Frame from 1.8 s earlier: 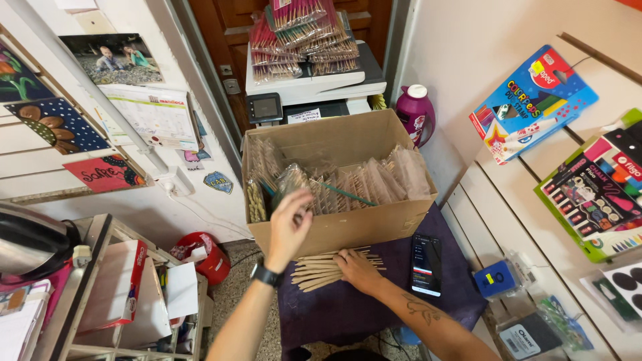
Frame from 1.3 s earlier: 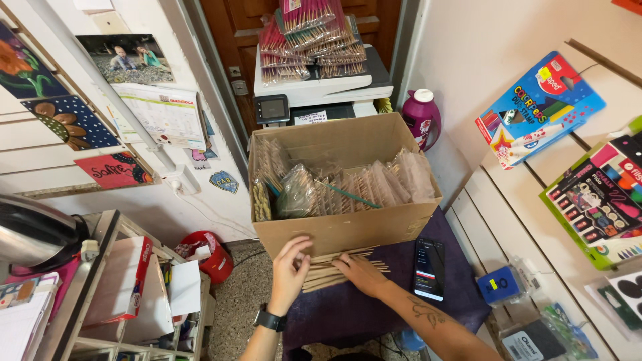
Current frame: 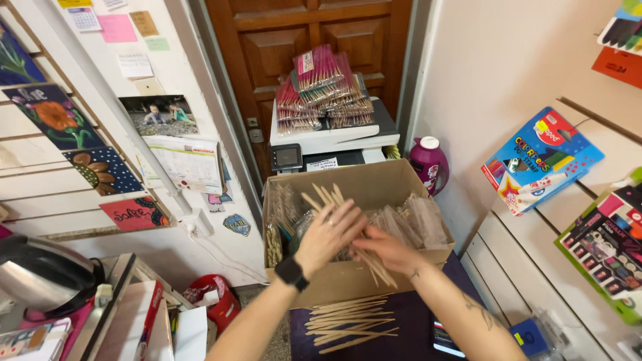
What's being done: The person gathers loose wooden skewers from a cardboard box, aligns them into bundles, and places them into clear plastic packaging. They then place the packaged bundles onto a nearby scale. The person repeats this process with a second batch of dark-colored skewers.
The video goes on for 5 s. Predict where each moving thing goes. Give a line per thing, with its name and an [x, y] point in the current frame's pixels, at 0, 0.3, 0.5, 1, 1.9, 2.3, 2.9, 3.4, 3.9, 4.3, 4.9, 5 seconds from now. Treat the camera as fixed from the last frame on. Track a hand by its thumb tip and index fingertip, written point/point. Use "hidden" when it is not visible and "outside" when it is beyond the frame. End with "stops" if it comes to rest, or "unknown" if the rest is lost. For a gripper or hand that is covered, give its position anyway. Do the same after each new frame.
bunch of wooden sticks: [349, 233] [344, 192] [332, 185] [340, 192] [364, 196] [369, 197] [371, 195] [349, 195] [314, 196] [301, 201] stops
left hand: [352, 228]/[362, 220] [335, 195]/[337, 186] [348, 191]/[345, 179] [348, 205]/[345, 186] [320, 193]/[319, 187] [299, 188]/[299, 186] [316, 191]/[320, 195] [349, 206]/[346, 206] [339, 200]/[326, 188] [310, 187]/[307, 186] [300, 187]/[288, 179] [305, 187]/[299, 185]
right hand: [354, 244]/[349, 226] [387, 172]/[348, 187] [353, 193]/[349, 179] [335, 220]/[339, 196] [347, 215]/[348, 214] [354, 214]/[355, 208] [351, 212]/[349, 206] [350, 210]/[347, 216] [350, 215]/[344, 219] [356, 213]/[345, 214] [356, 215]/[355, 220] [358, 215]/[357, 220]

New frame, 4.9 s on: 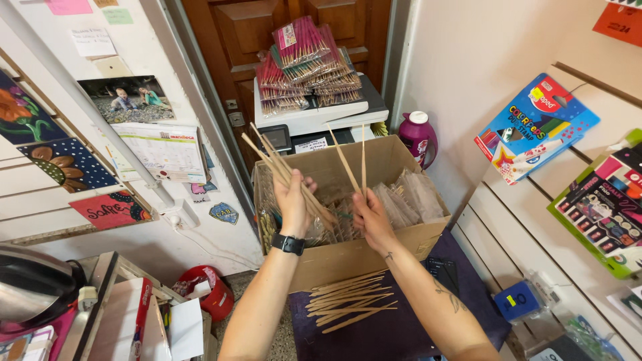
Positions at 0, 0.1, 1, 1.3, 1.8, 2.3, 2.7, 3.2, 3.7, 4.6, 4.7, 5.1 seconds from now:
bunch of wooden sticks: [291, 180] [292, 183] [314, 181] [318, 174] [351, 169] [429, 170] [427, 165] [364, 143] [342, 147] [326, 171] [325, 179] [324, 192]
left hand: [295, 168]/[282, 161] [301, 168]/[294, 166] [334, 174]/[324, 168] [331, 162]/[322, 158] [369, 193]/[360, 183] [333, 172]/[332, 168] [325, 191]/[322, 189] [316, 178]/[317, 175] [310, 182]/[325, 169] [319, 181]/[327, 170] [319, 178]/[326, 166] [309, 173]/[323, 170]
right hand: [355, 193]/[354, 199] [357, 193]/[356, 199] [343, 198]/[347, 186] [373, 190]/[350, 191] [387, 181]/[374, 156] [437, 149]/[434, 152] [434, 144]/[432, 148] [365, 124]/[366, 125] [327, 138]/[334, 141] [332, 174]/[322, 165] [340, 182]/[335, 176] [346, 293]/[346, 276]

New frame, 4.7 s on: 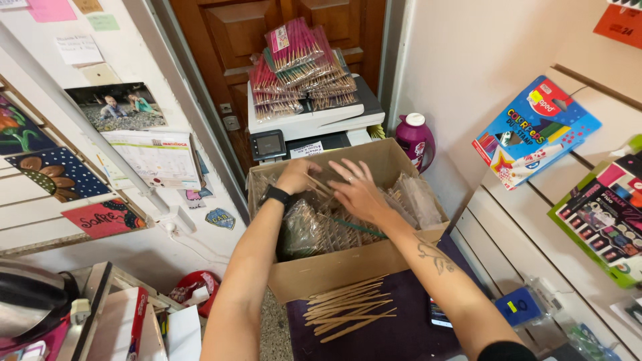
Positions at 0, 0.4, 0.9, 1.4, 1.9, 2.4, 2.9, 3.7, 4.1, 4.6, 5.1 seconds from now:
bunch of wooden sticks: [319, 187] [316, 203] stops
bunch of wooden sticks: [346, 307] [346, 307] [345, 306] [347, 307] [350, 317] [351, 322] [362, 327] [383, 281] [386, 252] [360, 227] [332, 193]
single wooden stick: hidden hidden hidden hidden [350, 288] [350, 288] [350, 288] [345, 302] [353, 314] [371, 201] hidden
left hand: [313, 186]/[320, 172] [303, 182]/[317, 177] [286, 201]/[299, 187] [282, 235]/[288, 222] [285, 239]/[293, 230] [286, 241]/[294, 232] [322, 290]/[327, 283] [343, 300]/[344, 299] [348, 305]/[351, 303] [334, 224]/[346, 221] [355, 182]/[332, 161]
right hand: [334, 191]/[329, 184] [342, 305]/[342, 287] [357, 328]/[341, 288] [358, 317]/[341, 290] [358, 323]/[347, 311] [360, 321]/[349, 315] [365, 324]/[359, 320] [379, 298]/[385, 282] [379, 255]/[371, 250] [347, 231]/[346, 227] [320, 230]/[321, 195]

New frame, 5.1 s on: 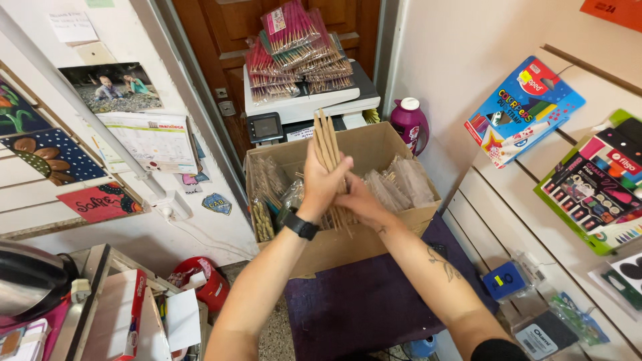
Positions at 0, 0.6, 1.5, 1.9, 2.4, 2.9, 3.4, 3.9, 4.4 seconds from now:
bunch of wooden sticks: [331, 168] [326, 135] [357, 167] [347, 187] [353, 174] [349, 169] [349, 176] [356, 175] [362, 177]
left hand: [353, 159]/[330, 138] [351, 131]/[323, 107] [328, 192]/[351, 146] [339, 172]/[341, 170] [368, 195]/[369, 187] [365, 185]/[357, 173] [349, 170]/[347, 162] [306, 152]/[304, 153] [304, 157]/[301, 154]
right hand: [319, 205]/[320, 172] [375, 155]/[334, 150] [347, 181]/[354, 189] [372, 153]/[333, 195] [340, 172]/[323, 157] [332, 163]/[323, 167] [330, 183]/[333, 172] [337, 183]/[341, 174] [338, 184]/[343, 175]

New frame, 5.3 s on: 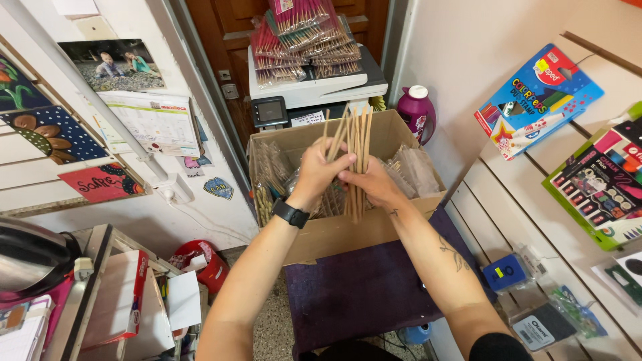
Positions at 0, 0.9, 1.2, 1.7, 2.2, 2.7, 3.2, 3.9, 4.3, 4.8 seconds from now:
bunch of wooden sticks: [356, 163] [366, 160] [372, 157] [376, 161] [362, 163] [364, 164] [313, 153] [318, 155] [332, 157] [307, 156]
left hand: [362, 160]/[351, 150] [341, 142]/[332, 133] [324, 130]/[329, 130] [305, 132]/[307, 139] [346, 143]/[342, 141] [327, 139]/[326, 138] [316, 122]/[319, 126] [322, 123]/[321, 125] [353, 142]/[346, 133] [309, 122]/[305, 127]
right hand: [333, 174]/[338, 165] [343, 159]/[345, 158] [352, 153]/[352, 153] [362, 146]/[363, 147] [336, 159]/[337, 148] [345, 158]/[347, 152] [364, 143]/[353, 145] [355, 149]/[355, 141] [342, 151]/[342, 146] [370, 147]/[367, 143]

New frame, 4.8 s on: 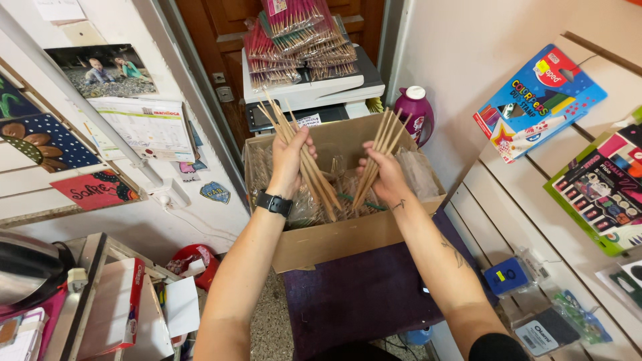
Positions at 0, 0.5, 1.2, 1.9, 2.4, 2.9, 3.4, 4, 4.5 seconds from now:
bunch of wooden sticks: [304, 160] [316, 164] [308, 160] [327, 167] [310, 161] [332, 174] [333, 186] [278, 201] [292, 196]
single wooden stick: hidden [322, 215] [334, 266] [334, 266] [334, 266] [334, 266] [334, 266] [335, 264] [357, 229]
left hand: [305, 126]/[301, 131] [327, 134]/[327, 133] [318, 132]/[312, 134] [345, 151]/[341, 150] [307, 131]/[306, 135] [352, 161]/[349, 150] [358, 179]/[353, 158] [287, 180]/[288, 173] [310, 184]/[300, 169]
right hand: [368, 149]/[365, 145] [337, 158]/[334, 147] [353, 153]/[344, 146] [332, 172]/[325, 161] [351, 157]/[342, 159] [352, 153]/[344, 133] [357, 146]/[346, 132] [331, 258]/[351, 242] [349, 235]/[363, 210]

